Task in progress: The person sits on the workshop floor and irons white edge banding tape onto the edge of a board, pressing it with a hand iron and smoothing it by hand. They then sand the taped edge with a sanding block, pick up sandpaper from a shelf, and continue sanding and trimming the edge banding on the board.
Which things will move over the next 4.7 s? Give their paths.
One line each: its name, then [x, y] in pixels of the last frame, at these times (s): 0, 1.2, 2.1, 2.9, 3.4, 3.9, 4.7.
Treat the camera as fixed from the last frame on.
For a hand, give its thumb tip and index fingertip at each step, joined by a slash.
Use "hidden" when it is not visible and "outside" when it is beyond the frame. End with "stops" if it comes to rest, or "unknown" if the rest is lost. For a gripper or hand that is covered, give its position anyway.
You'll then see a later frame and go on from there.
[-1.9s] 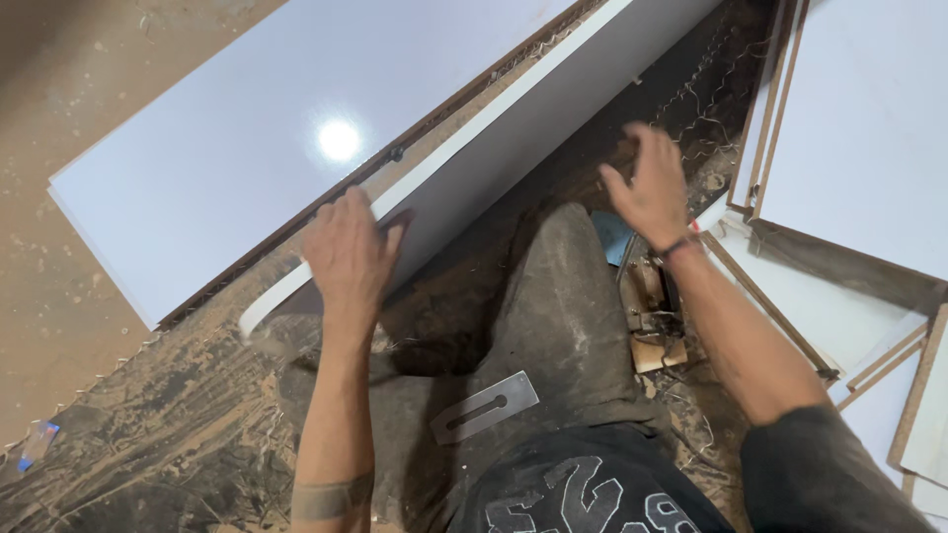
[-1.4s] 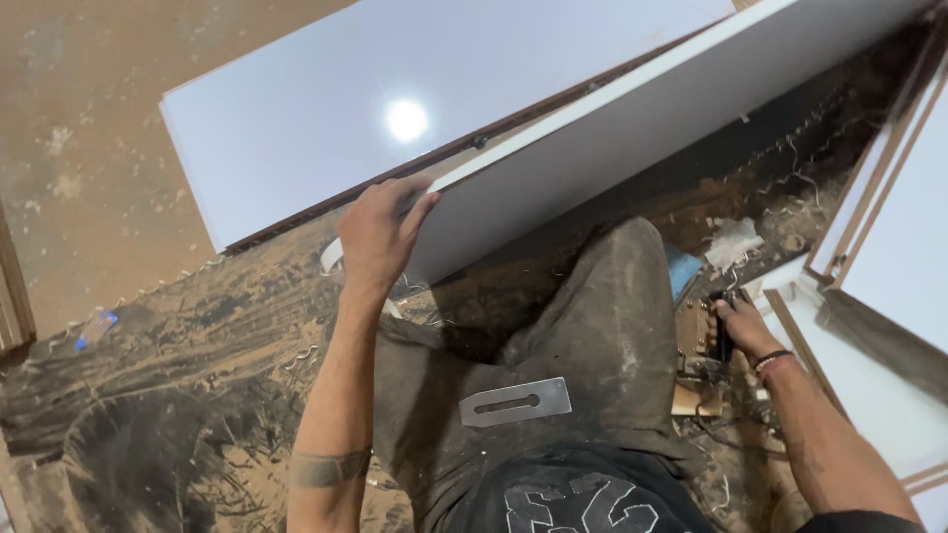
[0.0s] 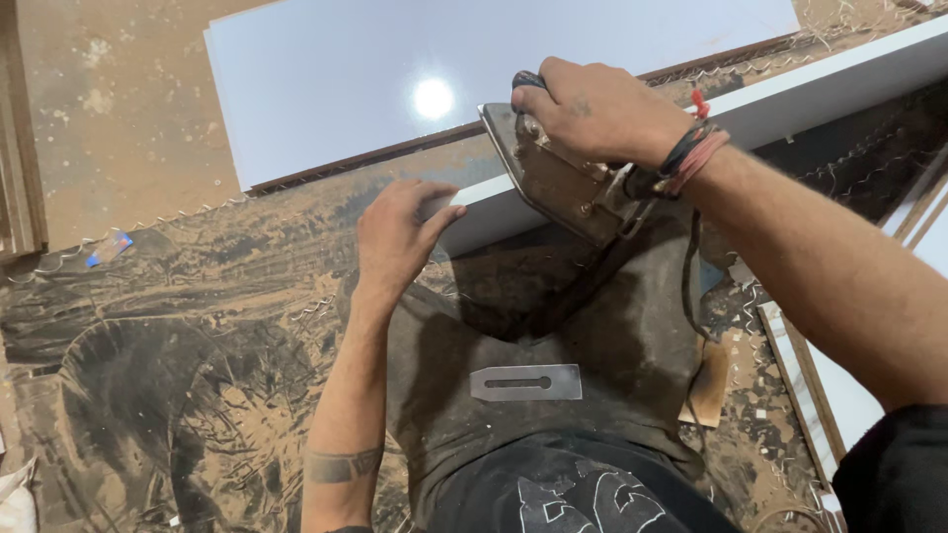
long white laminated board: [741, 126] [673, 135] [643, 142] [635, 144] [717, 118] [566, 181] [753, 125]
metal iron with black handle: [570, 170] [493, 192] [399, 222] [408, 210] [549, 167] [655, 138] [578, 165]
left hand: [460, 210]/[447, 191] [430, 213]/[426, 200] [410, 200]/[408, 202] [406, 235]/[384, 196] [437, 224]/[419, 193] [431, 219]/[414, 193] [437, 237]/[415, 204]
right hand: [522, 93]/[555, 94] [474, 106]/[512, 124] [409, 125]/[446, 138] [407, 128]/[448, 132] [550, 84]/[576, 97] [671, 45]/[675, 59] [563, 88]/[579, 89]

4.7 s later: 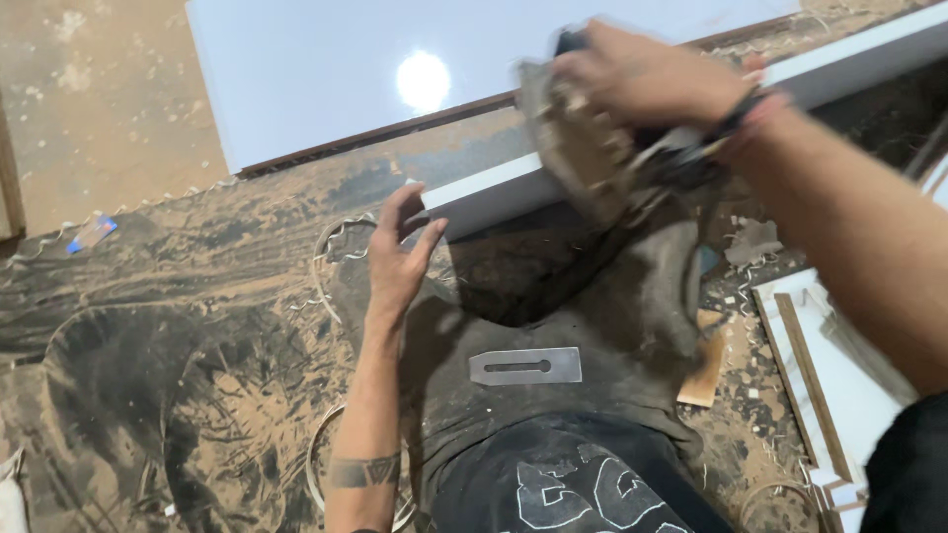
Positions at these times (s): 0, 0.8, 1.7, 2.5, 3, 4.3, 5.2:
long white laminated board: [785, 89] [678, 163] [703, 120] [643, 144] [695, 118] [667, 149] [437, 188]
metal iron with black handle: [592, 141] [798, 396] [745, 304] stops
left hand: [441, 222]/[418, 188] [417, 224]/[406, 210] [448, 222]/[442, 200] [529, 212]/[488, 136] [545, 176]/[527, 159] [397, 227]/[364, 156] [445, 160]/[423, 132]
right hand: [574, 64]/[588, 67] [752, 344]/[767, 336] unknown

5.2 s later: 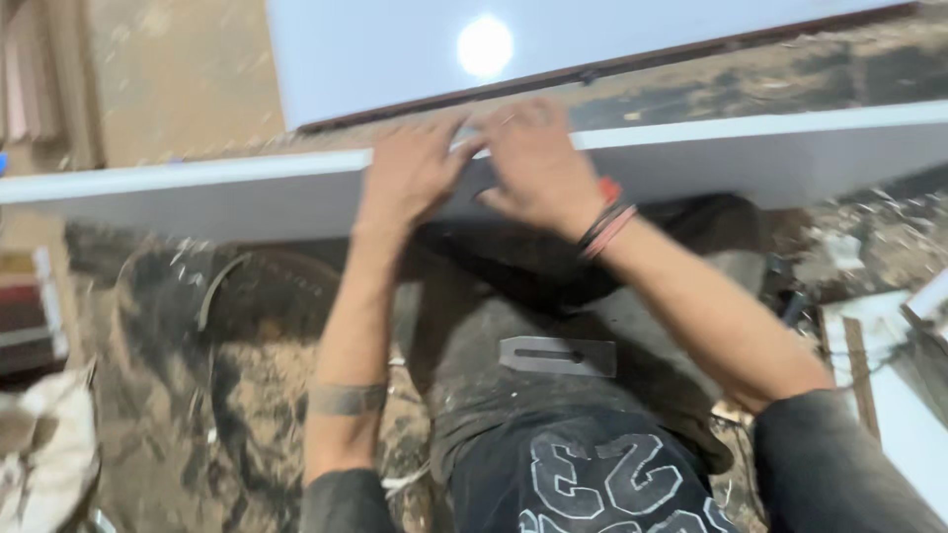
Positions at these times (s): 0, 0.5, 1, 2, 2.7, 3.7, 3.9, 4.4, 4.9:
long white laminated board: [467, 178] [597, 163] [616, 174] [619, 172] [627, 174] [618, 179] [631, 175] [553, 190] [604, 177]
slotted steel plane blade: [557, 355] [557, 355] [594, 316] [924, 113] outside outside outside [602, 70] [731, 117]
left hand: [480, 145]/[461, 113] [603, 108]/[583, 92] [617, 151]/[592, 113] [617, 156]/[588, 130] [626, 159]/[595, 133] [490, 191]/[445, 174] [508, 189]/[469, 168] [477, 197]/[442, 166] [490, 190]/[440, 169]
right hand: [490, 195]/[491, 133] [647, 255]/[679, 224] [617, 346]/[610, 330] [894, 139]/[925, 91] [865, 108]/[814, 113] [850, 109]/[806, 111] [858, 116]/[814, 118] [534, 145]/[529, 152] [756, 115]/[721, 110]

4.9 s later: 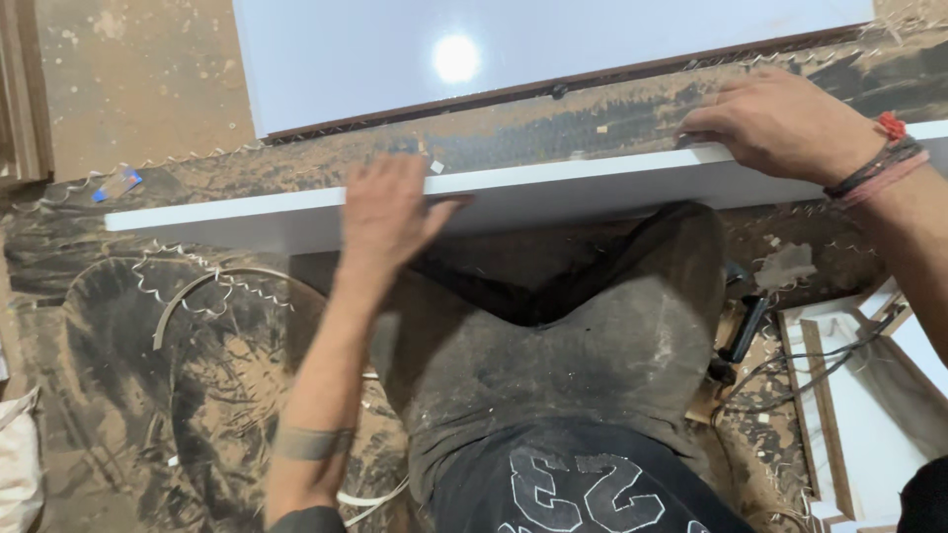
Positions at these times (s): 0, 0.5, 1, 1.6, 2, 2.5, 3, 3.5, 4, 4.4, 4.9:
long white laminated board: [578, 192] [649, 177] [618, 182] [576, 190] [490, 210] [498, 204] [619, 192] [640, 190] [679, 185] [653, 197] [653, 197]
slotted steel plane blade: [696, 138] [870, 52] [783, 61] [671, 72] [406, 88] [399, 86] [624, 371] [597, 367] stops
blue sandpaper piece: [735, 274] [735, 274] [735, 274] [735, 274] [735, 274] [735, 274] [735, 274] [735, 274] [780, 210] [606, 206] [583, 169]
left hand: [465, 204]/[415, 183] [574, 192]/[528, 171] [576, 196]/[532, 174] [337, 213]/[239, 176] [348, 211]/[215, 175] [304, 210]/[257, 179] [424, 211]/[404, 187] [518, 190]/[506, 172] [572, 214]/[555, 166] [596, 205]/[586, 156] [553, 126]/[553, 100]
right hand: [718, 136]/[686, 130] [779, 127]/[737, 129] [667, 136]/[634, 141] [579, 140]/[555, 147] [356, 161]/[354, 162] [350, 104]/[342, 98] [543, 381]/[542, 360] [733, 241]/[742, 236] [772, 210]/[780, 206] [607, 167]/[613, 156] [645, 161]/[610, 132]

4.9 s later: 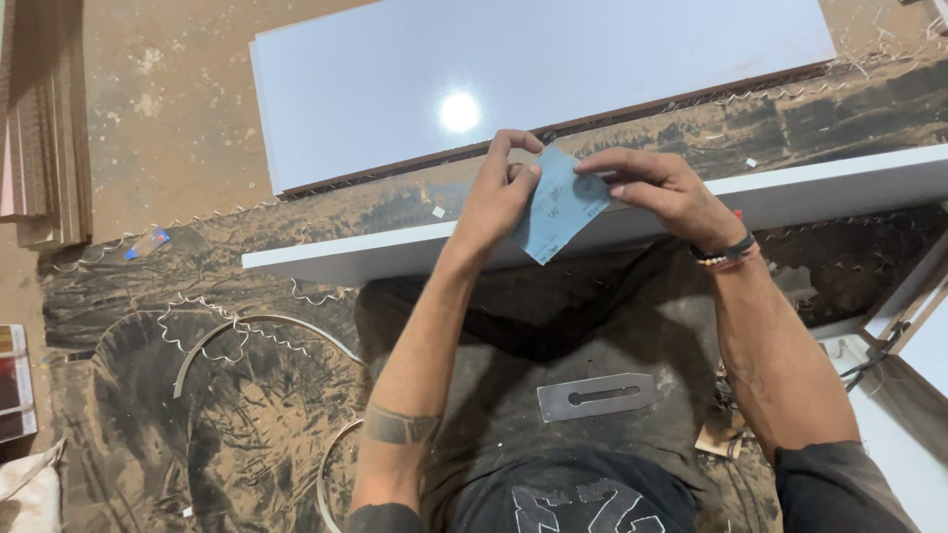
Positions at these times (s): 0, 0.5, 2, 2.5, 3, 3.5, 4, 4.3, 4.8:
long white laminated board: [630, 222] [630, 222] [628, 218] [674, 211] [622, 213] [572, 215] [557, 218] [541, 220] [535, 220]
blue sandpaper piece: [560, 204] [559, 206] hidden [571, 203] [493, 212] [521, 199] [550, 186] [570, 177] hidden
left hand: [536, 168]/[534, 146] [570, 160]/[574, 166] [571, 231]/[562, 225] [626, 221]/[611, 226] [540, 233]/[529, 232] [300, 265]/[305, 237] [321, 249]/[327, 233] [631, 196]/[621, 190] [323, 213]/[282, 176]
right hand: [622, 194]/[587, 170] [594, 187]/[583, 157] [674, 218]/[697, 191] [671, 223]/[697, 192] [627, 224]/[659, 197] [631, 214]/[669, 184] [625, 211]/[670, 175] [635, 202]/[664, 164] [632, 201]/[676, 180]

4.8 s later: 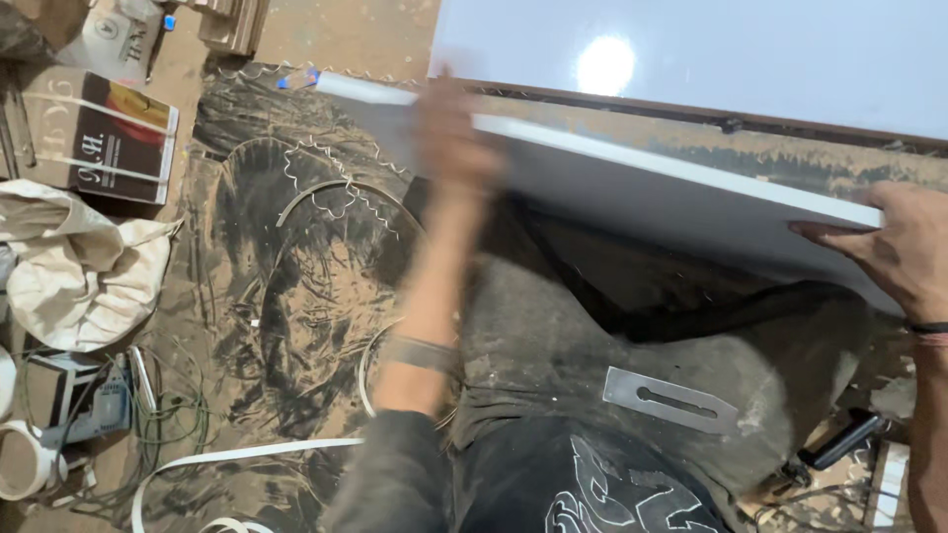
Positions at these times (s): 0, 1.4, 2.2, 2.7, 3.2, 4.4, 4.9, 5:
long white laminated board: [681, 207] [686, 197] [676, 193] [673, 202] [648, 197] [595, 185] stops
blue sandpaper piece: hidden hidden hidden [397, 55] hidden hidden [796, 188] [691, 151]
left hand: [490, 114]/[469, 60] [474, 74]/[450, 24] [465, 62]/[463, 13] [448, 69]/[458, 47] [552, 147]/[560, 132] [729, 209]/[722, 189] [804, 231]/[858, 185] [708, 192]/[743, 148]
right hand: [799, 232]/[866, 230] [790, 234]/[868, 234] [778, 225]/[850, 207] [903, 271]/outside [814, 247]/[904, 233] [835, 258]/[934, 252] [822, 244]/[895, 234] [813, 252]/[899, 245]

